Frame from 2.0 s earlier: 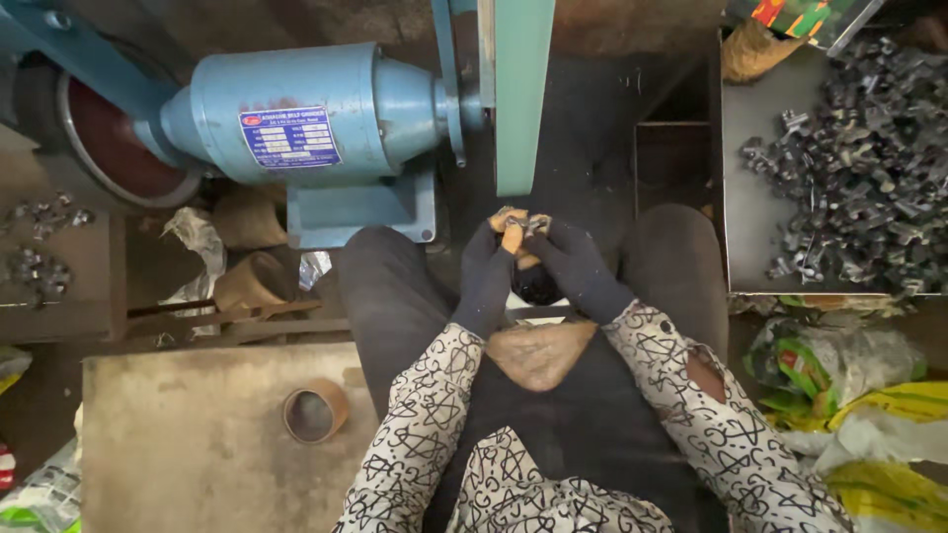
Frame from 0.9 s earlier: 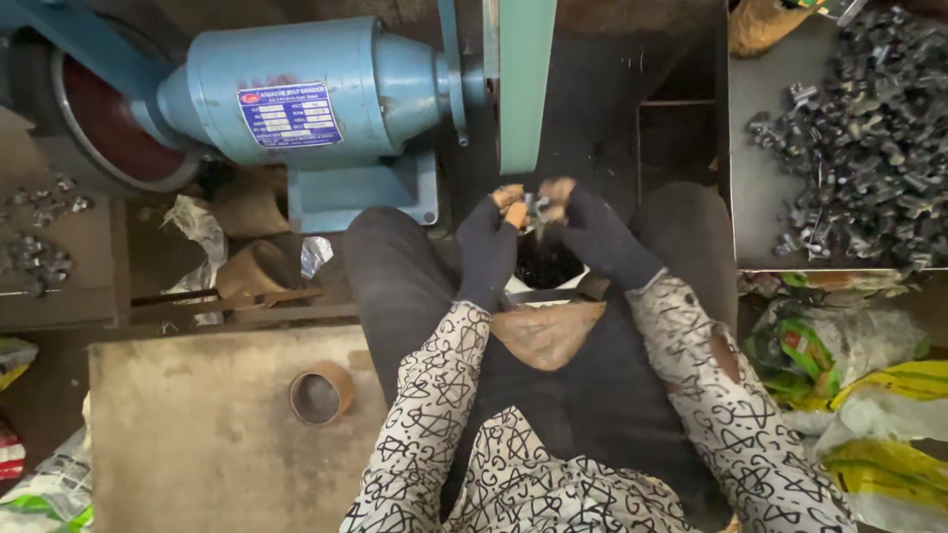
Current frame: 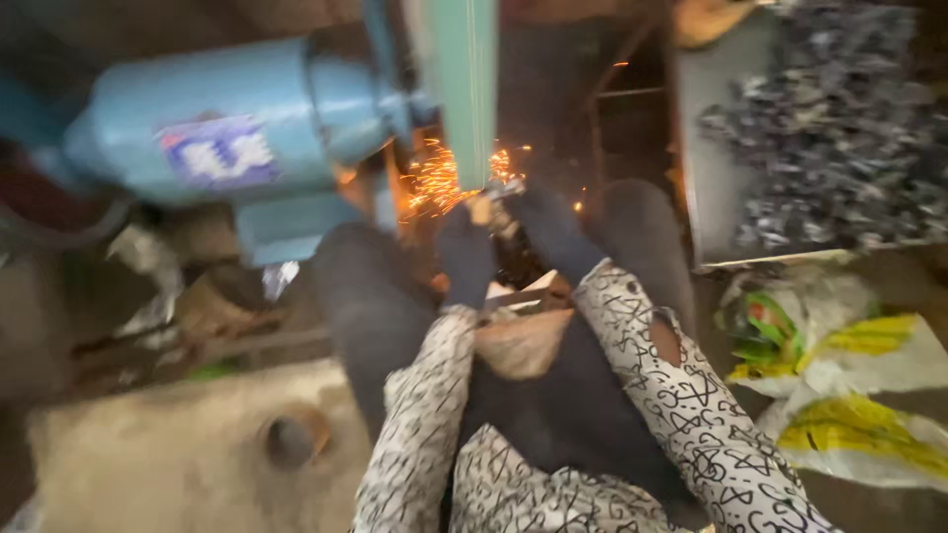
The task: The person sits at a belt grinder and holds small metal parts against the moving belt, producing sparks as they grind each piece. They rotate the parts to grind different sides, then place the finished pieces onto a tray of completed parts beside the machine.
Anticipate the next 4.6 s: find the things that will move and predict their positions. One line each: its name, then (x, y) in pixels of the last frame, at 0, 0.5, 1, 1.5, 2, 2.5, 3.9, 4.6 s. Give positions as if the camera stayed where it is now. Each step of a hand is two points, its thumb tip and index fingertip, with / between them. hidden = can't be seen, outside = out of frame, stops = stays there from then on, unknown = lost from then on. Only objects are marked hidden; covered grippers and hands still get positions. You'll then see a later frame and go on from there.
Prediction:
small metal part: hidden hidden (502, 234) (487, 201) (492, 201) (502, 196) (503, 222) (498, 197)
left hand: (480, 210)/(479, 203) (542, 257)/(532, 244) (482, 228)/(493, 211) (477, 212)/(486, 209) (482, 217)/(490, 209) (493, 216)/(493, 204) (488, 219)/(487, 202) (482, 208)/(487, 208)
right hand: (504, 202)/(500, 208) (680, 104)/(687, 101) (498, 251)/(491, 259) (488, 219)/(489, 229) (501, 218)/(490, 219) (509, 213)/(495, 206) (514, 241)/(504, 220) (512, 201)/(501, 205)

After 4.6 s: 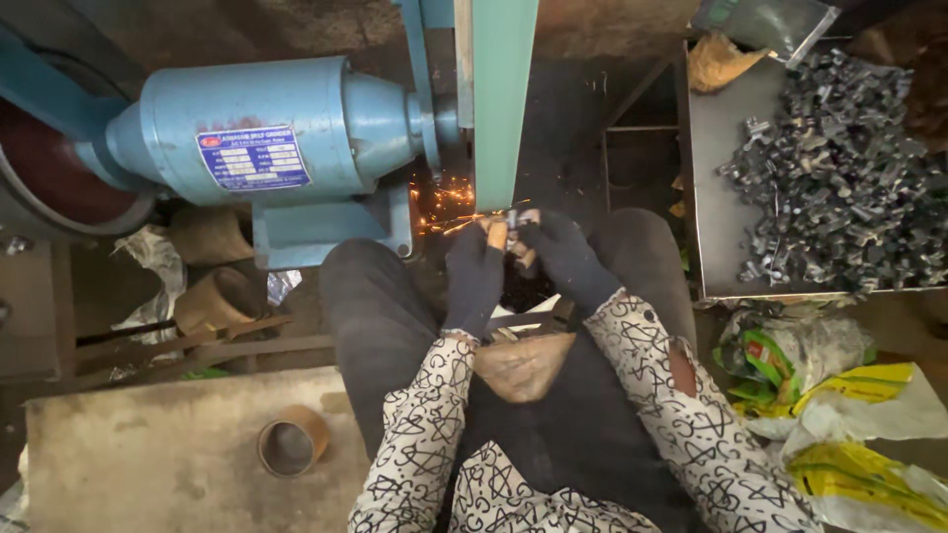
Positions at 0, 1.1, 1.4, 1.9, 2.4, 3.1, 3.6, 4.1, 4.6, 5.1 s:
small metal part: hidden hidden (502, 257) (497, 225) (500, 224) (514, 237) (501, 214) (523, 217) (514, 241) (499, 217)
left hand: (496, 229)/(500, 230) (496, 231)/(505, 223) (489, 246)/(503, 234) (488, 231)/(489, 233) (489, 238)/(492, 227) (504, 242)/(504, 229) (487, 222)/(493, 225) (507, 228)/(503, 230) (496, 238)/(499, 222) (486, 224)/(483, 228)
right hand: (525, 225)/(514, 228) (520, 248)/(528, 247) (503, 291)/(500, 280) (502, 236)/(504, 243) (507, 243)/(504, 236) (519, 244)/(523, 238) (511, 220)/(517, 219) (530, 224)/(526, 227) (526, 261)/(513, 235) (505, 225)/(503, 234)

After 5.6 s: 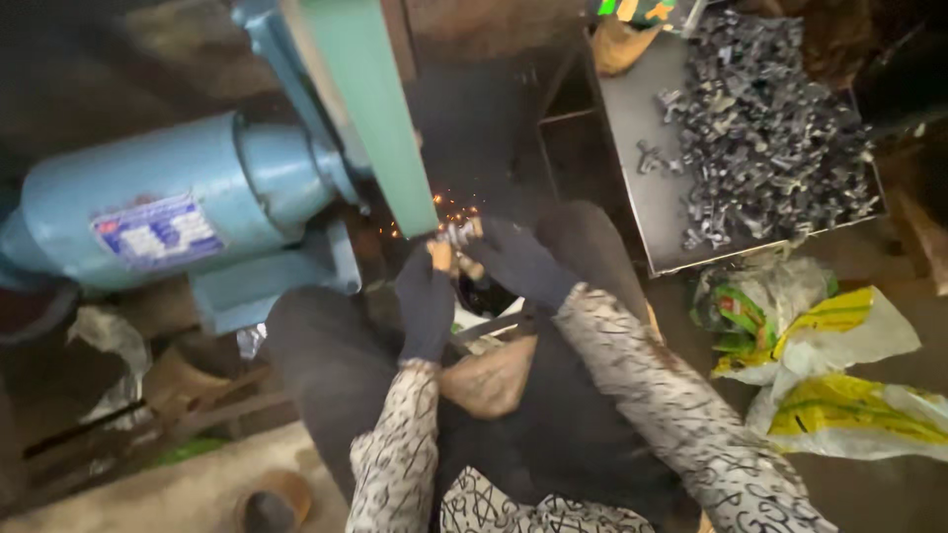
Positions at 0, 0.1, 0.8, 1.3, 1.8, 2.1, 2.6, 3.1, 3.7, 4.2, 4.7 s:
small metal part: (649, 157) (649, 157) (478, 270) (437, 250) (438, 241) (447, 235) (449, 237) (434, 233) (460, 246) (438, 237) (449, 227)
left hand: (450, 246)/(457, 255) (475, 282)/(467, 276) (452, 253)/(465, 247) (421, 256)/(428, 243) (432, 251)/(445, 246) (438, 251)/(438, 243) (443, 253)/(444, 240) (425, 244)/(431, 236) (446, 249)/(455, 240) (429, 253)/(429, 243) (434, 243)/(440, 242)
right hand: (473, 235)/(475, 230) (553, 182)/(559, 184) (479, 264)/(472, 221) (445, 261)/(443, 277) (444, 258)/(442, 263) (460, 246)/(447, 241) (460, 249)/(452, 242) (446, 235)/(443, 225) (475, 254)/(466, 235) (444, 242)/(441, 253) (456, 230)/(450, 234)

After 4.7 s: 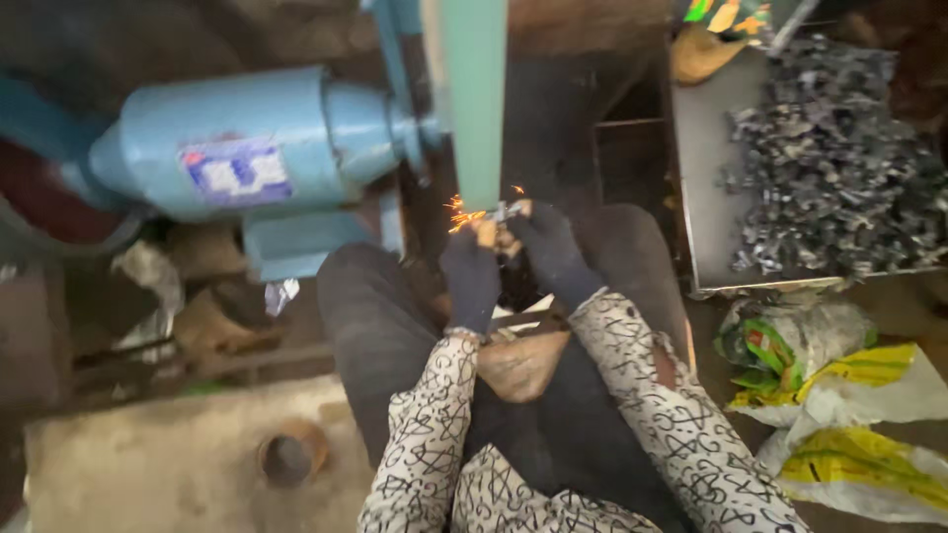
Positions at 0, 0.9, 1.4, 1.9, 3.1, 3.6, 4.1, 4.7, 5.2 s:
small metal part: hidden (546, 217) (485, 243) (487, 224) (494, 234) (509, 217) (506, 246) (494, 218) hidden
left hand: (485, 227)/(490, 227) (490, 233)/(517, 228) (473, 236)/(483, 223) (473, 231)/(480, 229) (488, 236)/(497, 226) (491, 228)/(487, 240) (488, 243)/(486, 228) (482, 226)/(478, 224) (521, 275)/(515, 270)
right hand: (510, 217)/(502, 220) (566, 208)/(552, 206) (490, 259)/(482, 261) (488, 239)/(491, 245) (505, 247)/(494, 245) (517, 224)/(513, 227) (511, 262)/(506, 251) (505, 226)/(501, 233) (624, 167)/(633, 150)

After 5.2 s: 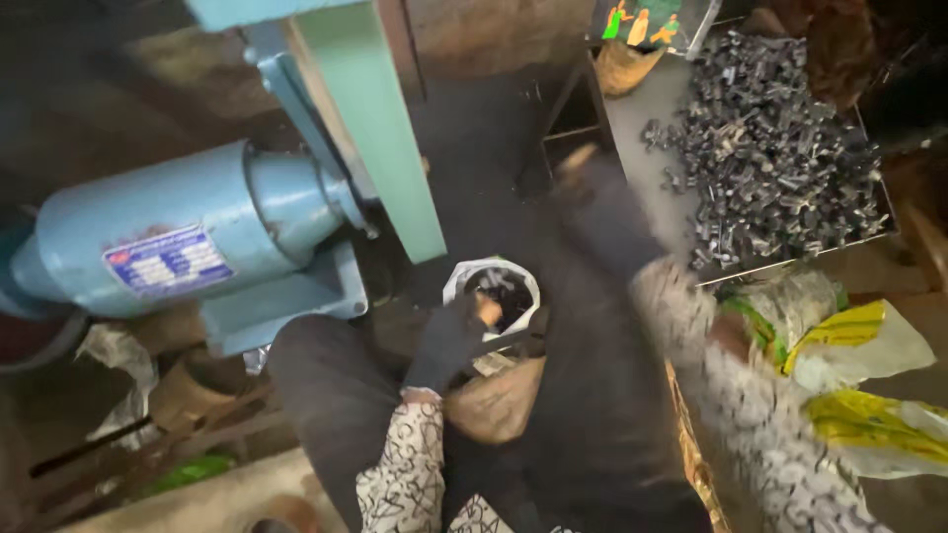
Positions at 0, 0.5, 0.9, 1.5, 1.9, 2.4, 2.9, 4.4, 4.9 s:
small metal part: hidden hidden hidden hidden hidden (453, 294) (451, 283) (456, 254) (459, 252)
left hand: (487, 307)/(481, 301) (474, 276)/(481, 272) (492, 304)/(488, 276) (527, 322)/(530, 296) (455, 286)/(456, 268) (437, 284)/(449, 270) (445, 290)/(456, 282) (448, 274)/(457, 271) (450, 275)/(452, 269)
right hand: (566, 189)/(572, 171) (538, 200)/(542, 199) (482, 250)/(480, 265) (475, 275)/(468, 286) (465, 316)/(463, 311) (451, 303)/(451, 311) (455, 294)/(448, 301) (466, 266)/(461, 265) (468, 269)/(459, 265)

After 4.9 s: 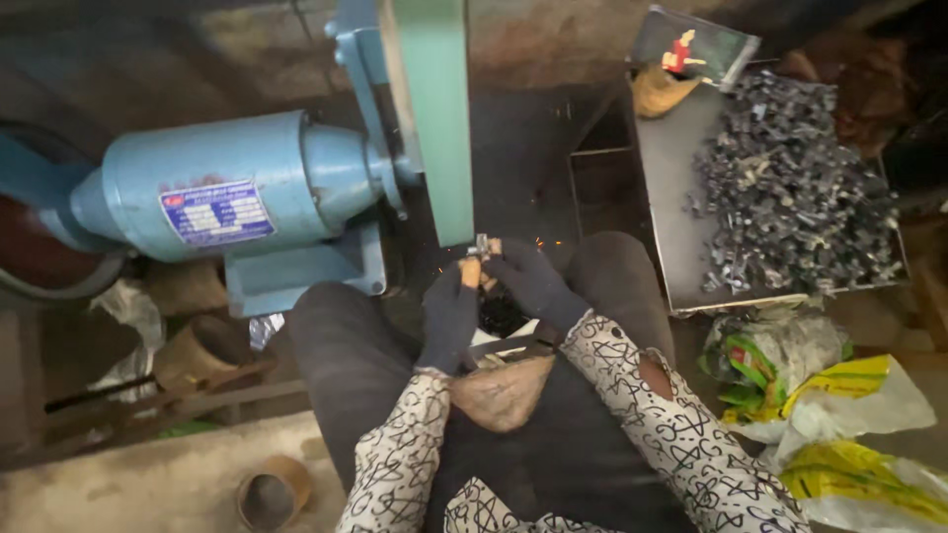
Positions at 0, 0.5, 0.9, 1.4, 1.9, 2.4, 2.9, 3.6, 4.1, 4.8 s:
small metal part: (481, 247) (469, 259) (479, 250) (490, 268) (468, 255) (475, 242) hidden hidden hidden hidden
left hand: (470, 268)/(472, 263) (455, 266)/(465, 259) (466, 260)/(469, 265) (474, 267)/(480, 257) (457, 265)/(455, 256) (464, 260)/(461, 263) (523, 320)/(512, 311) (471, 286)/(466, 274) (454, 263)/(454, 256) (471, 264)/(476, 258)
right hand: (489, 263)/(480, 259) (482, 265)/(480, 264) (490, 254)/(490, 260) (499, 278)/(493, 257) (478, 261)/(471, 266) (489, 250)/(482, 249) (684, 207)/(688, 203) (475, 307)/(486, 308) (467, 267)/(474, 271) (481, 263)/(470, 262)

